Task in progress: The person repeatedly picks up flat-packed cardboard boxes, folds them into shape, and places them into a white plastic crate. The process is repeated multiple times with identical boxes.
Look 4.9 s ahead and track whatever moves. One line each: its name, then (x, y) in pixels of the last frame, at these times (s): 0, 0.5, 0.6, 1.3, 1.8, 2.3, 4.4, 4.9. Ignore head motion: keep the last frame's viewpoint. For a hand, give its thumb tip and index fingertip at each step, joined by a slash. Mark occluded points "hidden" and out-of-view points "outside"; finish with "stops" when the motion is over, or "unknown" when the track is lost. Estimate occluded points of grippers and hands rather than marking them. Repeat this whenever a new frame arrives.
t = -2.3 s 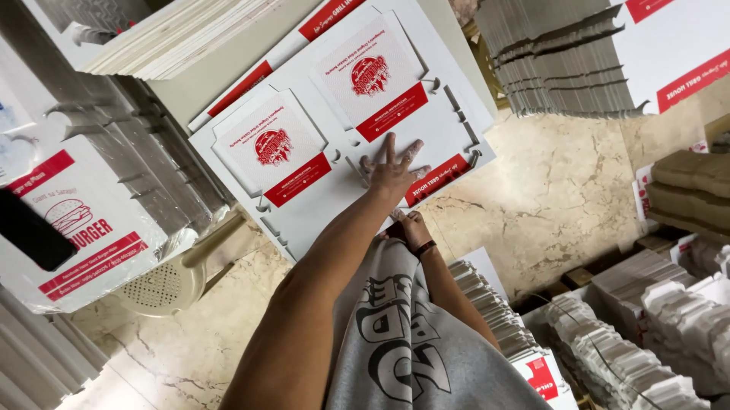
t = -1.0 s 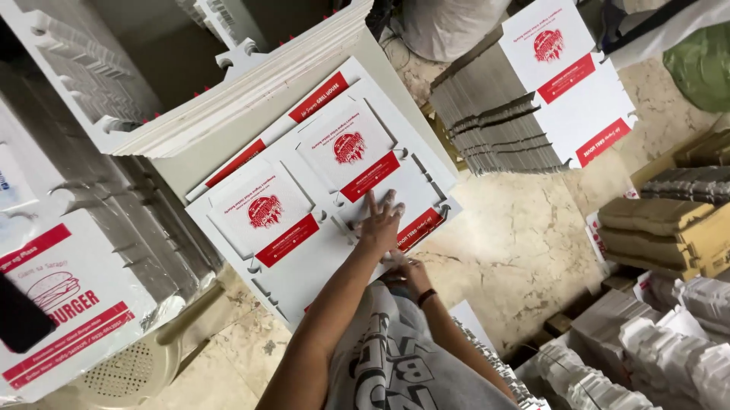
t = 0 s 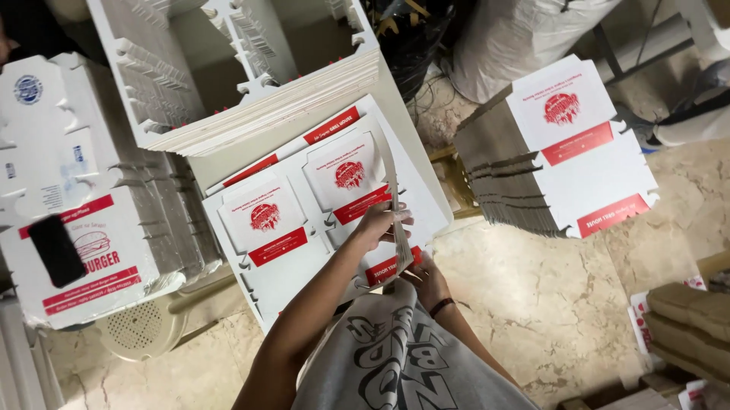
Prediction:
bunch of white and red box blanks: (391, 205) (342, 198) (325, 190) (595, 149) (586, 149) (589, 136) (548, 168) (548, 168)
white cardboard offcut frames: (322, 228) (321, 220) (321, 218) (317, 215) (325, 209) (325, 209) (312, 216) (309, 220)
left hand: (407, 212)/(402, 207) (363, 221)/(358, 208) (351, 220)/(346, 208) (417, 208)/(388, 198) (489, 134)/(486, 79) (507, 102)/(511, 93) unknown
right hand: (426, 249)/(414, 257) (413, 245)/(412, 255) (419, 245)/(417, 253) (690, 203)/(692, 200) (642, 189)/(636, 194) (656, 189)/(675, 184) (362, 266)/(363, 270) (346, 272)/(337, 282)

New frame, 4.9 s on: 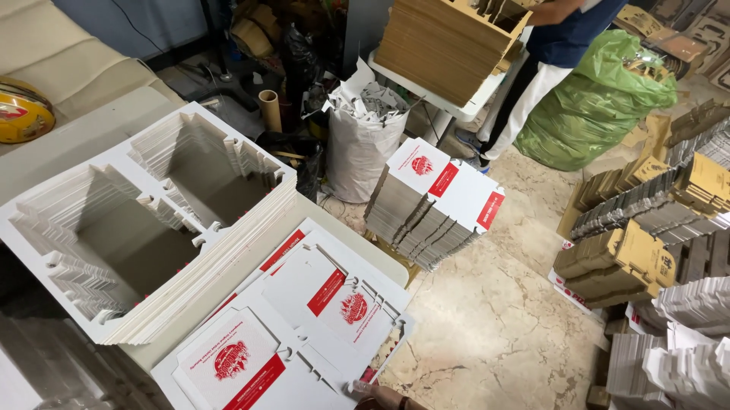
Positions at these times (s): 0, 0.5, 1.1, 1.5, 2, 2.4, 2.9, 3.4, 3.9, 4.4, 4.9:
bunch of white and red box blanks: (253, 382) (265, 383) (265, 382) (266, 377) (273, 379) (279, 381) stops
white cardboard offcut frames: (294, 339) (298, 342) (300, 340) (305, 336) (306, 333) (313, 336) (313, 336) (313, 332) (312, 326) (311, 325) (307, 330)
right hand: (352, 373)/(349, 391) (347, 385)/(347, 401) (345, 374)/(338, 379) (354, 391)/(354, 389) (356, 384)/(358, 384) (364, 384)/(372, 382) (364, 385)/(372, 389) (358, 385)/(371, 389) (359, 374)/(361, 383) (362, 388)/(366, 392) (354, 390)/(362, 409)

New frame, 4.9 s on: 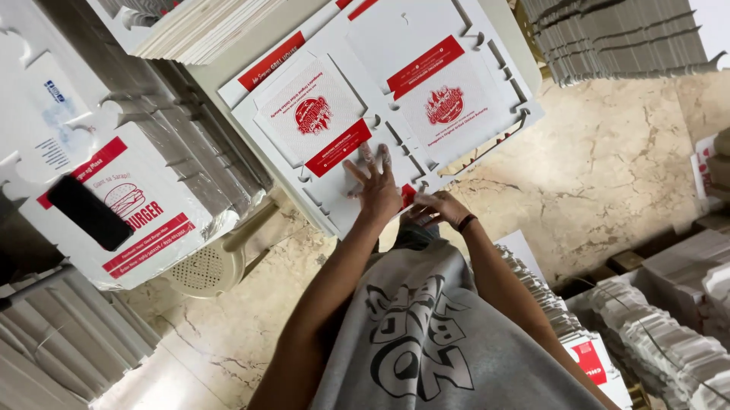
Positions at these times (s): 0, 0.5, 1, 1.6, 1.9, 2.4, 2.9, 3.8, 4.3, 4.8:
bunch of white and red box blanks: (339, 150) (349, 149) (351, 142) (348, 139) (347, 138) (352, 142) (351, 140) (351, 147) (339, 163) (340, 163)
left hand: (398, 190)/(381, 148) (396, 193)/(383, 149) (358, 217)/(388, 200) (344, 217)/(378, 192) (345, 220)/(381, 190) (353, 215)/(390, 195) (356, 217)/(390, 193) (312, 185)/(271, 155) (313, 178)/(286, 156) (313, 194)/(294, 165)
right hand: (412, 194)/(413, 210) (395, 212)/(400, 225) (370, 227)/(370, 233) (354, 239)/(354, 244) (345, 239)/(350, 256) (361, 235)/(367, 245) (365, 231)/(359, 244) (526, 135)/(549, 137) (516, 92)/(528, 76) (497, 56)/(489, 14)

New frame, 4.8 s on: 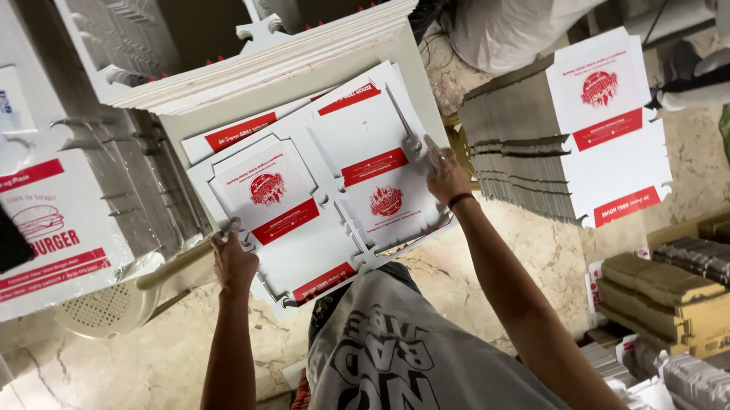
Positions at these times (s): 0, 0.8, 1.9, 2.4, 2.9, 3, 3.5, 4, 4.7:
bunch of white and red box blanks: (286, 223) (301, 215) stops
white cardboard offcut frames: (333, 196) (340, 192) (343, 195) (346, 197) (356, 177) (324, 119) outside outside outside
left hand: (249, 254)/(238, 223) (231, 254)/(242, 228) (195, 268)/(211, 231) (243, 244)/(251, 218) (156, 271)/(173, 221) (98, 216)/(120, 162) outside outside outside
right hand: (432, 174)/(430, 142) (433, 151)/(428, 140) (480, 146)/(462, 133) (449, 167)/(435, 154) (545, 131)/(517, 106) (536, 71)/(507, 36) outside outside outside

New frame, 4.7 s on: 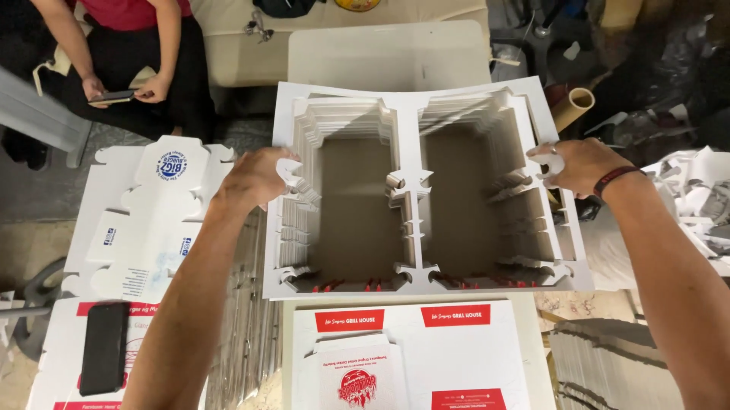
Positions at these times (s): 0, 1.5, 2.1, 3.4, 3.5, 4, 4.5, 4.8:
bunch of white and red box blanks: (359, 378) (359, 378) (356, 402) outside outside outside outside outside
left hand: (268, 188)/(300, 162) (292, 200)/(289, 160) outside (313, 397)/(325, 378) outside/(305, 389) (318, 405)/(320, 381) (706, 406)/(709, 385) outside
right hand: (549, 179)/(532, 159) (524, 188)/(528, 165) outside outside outside outside outside outside

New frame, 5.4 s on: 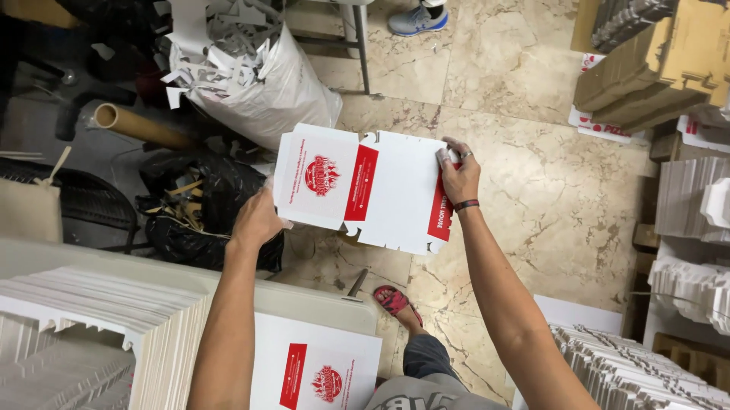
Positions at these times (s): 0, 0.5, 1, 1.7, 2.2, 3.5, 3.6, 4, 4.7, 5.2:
stack of printed cardboard sheets: (306, 367) (306, 367) (306, 367) (316, 389) (315, 384) outside outside (321, 400) stops
left hand: (293, 226)/(273, 184) (282, 227)/(268, 194) outside outside outside outside outside outside (390, 398)/(344, 380) (391, 384)/(347, 366)
right hand: (442, 150)/(444, 139) (442, 143)/(445, 133) (379, 329)/(377, 313) (387, 342)/(387, 326) (387, 339)/(383, 324) (178, 409)/(217, 372) (205, 393)/(230, 366) (394, 344)/(386, 329) (394, 373)/(410, 361) (402, 367)/(412, 369)

